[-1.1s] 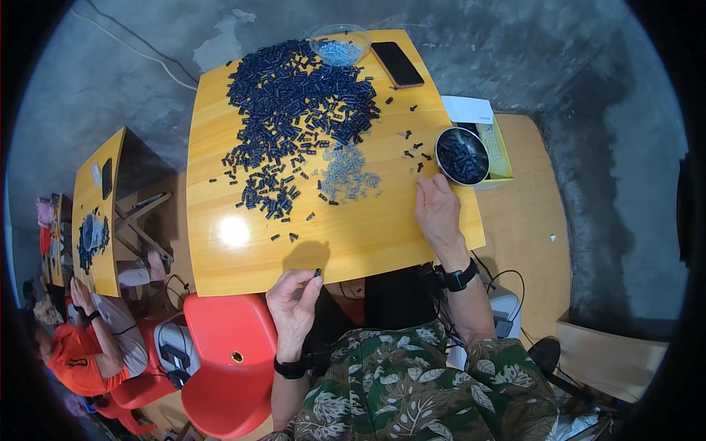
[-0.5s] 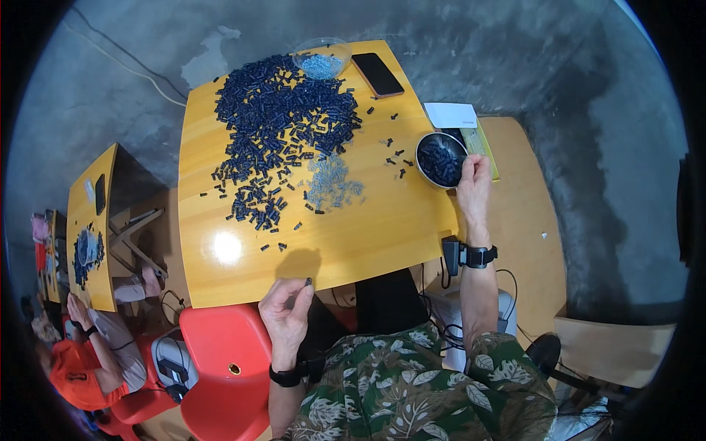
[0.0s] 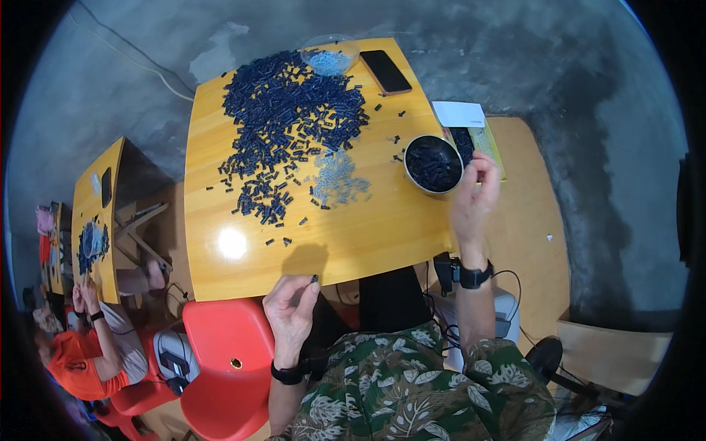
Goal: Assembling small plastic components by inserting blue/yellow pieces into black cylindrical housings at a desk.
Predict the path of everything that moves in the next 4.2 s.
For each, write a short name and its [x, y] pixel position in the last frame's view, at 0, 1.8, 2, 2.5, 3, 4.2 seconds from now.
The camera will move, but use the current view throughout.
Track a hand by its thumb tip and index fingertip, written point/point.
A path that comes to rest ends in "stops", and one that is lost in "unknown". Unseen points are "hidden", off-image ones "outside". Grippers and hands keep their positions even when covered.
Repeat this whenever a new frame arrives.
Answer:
black cylindrical housing: [316, 278] hidden [307, 291] [304, 291] [300, 279] [309, 286]
right hand: [473, 165]/[475, 163] [315, 265]/[308, 257] [314, 266]/[307, 258] [319, 259]/[311, 257] [314, 273]/[311, 269] [314, 280]/[317, 284]

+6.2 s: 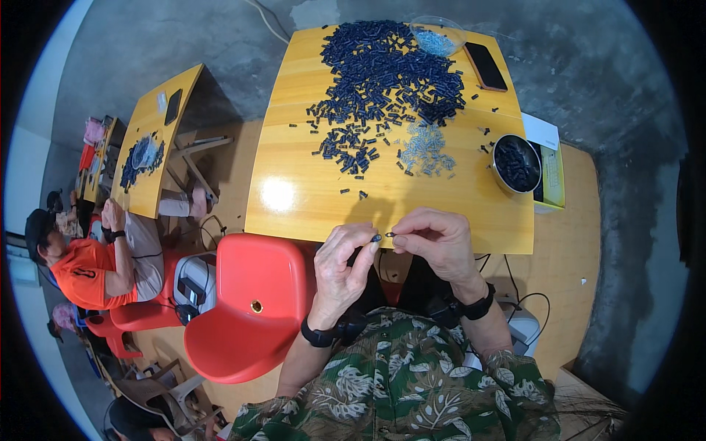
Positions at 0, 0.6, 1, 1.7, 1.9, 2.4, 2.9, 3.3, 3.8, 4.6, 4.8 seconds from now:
small black plunger pin: [390, 235] [386, 239] [388, 239] [370, 235] [371, 234] [375, 235] [374, 236] [379, 236] hidden hidden hidden
left hand: [375, 244]/[373, 238] [375, 245]/[376, 238] [376, 246]/[376, 239] [356, 242]/[357, 235] [357, 240]/[357, 235] [363, 242]/[362, 234] [367, 240]/[365, 233] [370, 242]/[368, 232] [364, 240]/[361, 234] [373, 243]/[370, 231] [378, 244]/[377, 227]
right hand: [398, 240]/[395, 231] [397, 243]/[396, 236] [394, 241]/[390, 239] [377, 233]/[369, 231] [377, 233]/[370, 231] [380, 233]/[373, 233] [378, 228]/[371, 239] [384, 222]/[371, 236] [374, 231]/[376, 232] [383, 229]/[380, 241] [388, 232]/[384, 240]

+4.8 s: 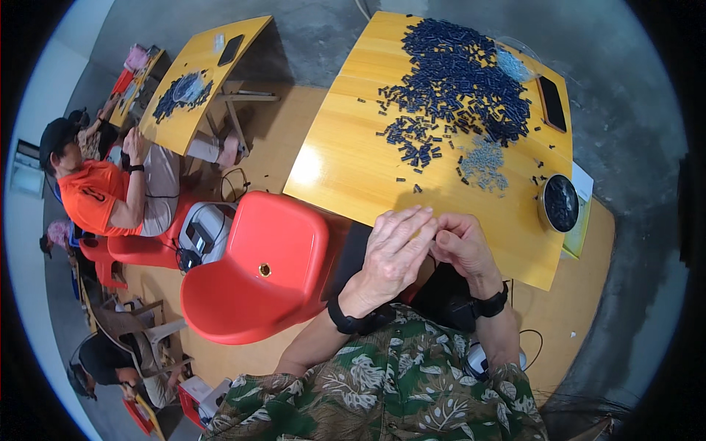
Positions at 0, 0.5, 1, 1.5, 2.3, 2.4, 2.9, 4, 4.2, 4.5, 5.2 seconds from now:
left hand: [426, 241]/[431, 224] [423, 238]/[427, 226] [420, 234]/[422, 222] [423, 235]/[421, 230] [419, 235]/[419, 228] [420, 234]/[420, 227] [425, 236]/[429, 223] [394, 224]/[394, 207] [391, 219]/[389, 205] [396, 217]/[394, 206] [397, 216]/[395, 206]
right hand: [440, 232]/[431, 238] [445, 213]/[423, 230] [433, 217]/[416, 227] [432, 219]/[428, 222] [438, 211]/[428, 224] [441, 210]/[428, 221] [433, 223]/[422, 232] [562, 204]/[568, 199] [549, 200]/[553, 197] [454, 179]/[453, 176] [420, 168]/[417, 160]

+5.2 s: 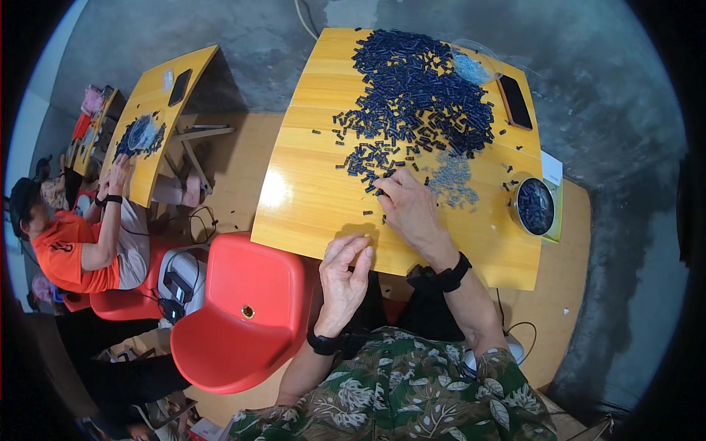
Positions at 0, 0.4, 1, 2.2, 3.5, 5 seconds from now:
black cylindrical housing: [378, 192] [379, 191] hidden [393, 256] stops
left hand: [369, 250]/[366, 240] [367, 249]/[365, 240] [372, 245]/[370, 235] [393, 262]/[391, 251] [386, 258]/[385, 254] [387, 258]/[385, 254]
right hand: [386, 195]/[381, 187] [385, 194]/[382, 187] [388, 190]/[391, 191] [405, 251]/[397, 260] [441, 240]/[442, 237] [455, 264]/[466, 246]

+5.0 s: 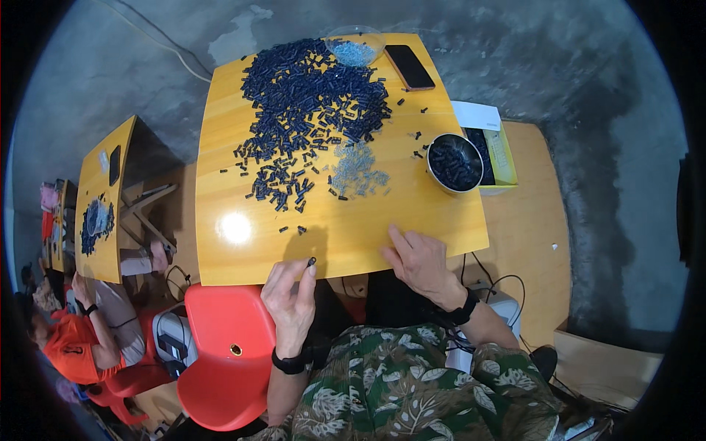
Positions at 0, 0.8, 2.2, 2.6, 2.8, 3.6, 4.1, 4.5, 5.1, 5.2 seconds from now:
black cylindrical housing: [311, 261] [320, 267] [318, 276] [305, 269] [299, 269] [318, 276] stops
small black plunger pin: [301, 229] [301, 229] [301, 229] [301, 229] [304, 228] [322, 258] [328, 271] stops
left hand: [310, 266]/[306, 263] [318, 274]/[313, 268] [316, 281]/[313, 274] [306, 276]/[301, 272] [299, 274]/[295, 269] [317, 282]/[316, 274] [317, 277]/[312, 269] stops
right hand: [391, 249]/[395, 228] [364, 265]/[366, 263] [327, 270]/[325, 270] [316, 247]/[316, 241] [310, 231]/[310, 224] [332, 258]/[326, 249] [338, 270]/[334, 263] [334, 274]/[331, 268] stops

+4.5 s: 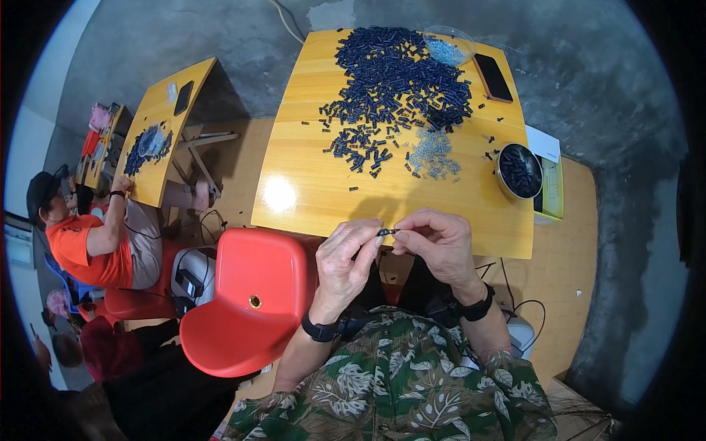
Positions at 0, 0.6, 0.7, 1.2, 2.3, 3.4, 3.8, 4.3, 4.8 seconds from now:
left hand: [378, 238]/[377, 229] [377, 237]/[379, 227] [377, 237]/[379, 227] [381, 239]/[381, 230] [378, 235]/[377, 227] [387, 250]/[386, 245] [390, 250]/[390, 240] [359, 233]/[356, 217] [344, 225]/[344, 213]
right hand: [400, 235]/[398, 229] [399, 234]/[396, 230] [398, 233]/[395, 229] [402, 231]/[396, 226] [392, 215]/[381, 232] [386, 242]/[376, 249] [388, 242]/[374, 246] [519, 177]/[523, 170] [530, 176]/[530, 175]

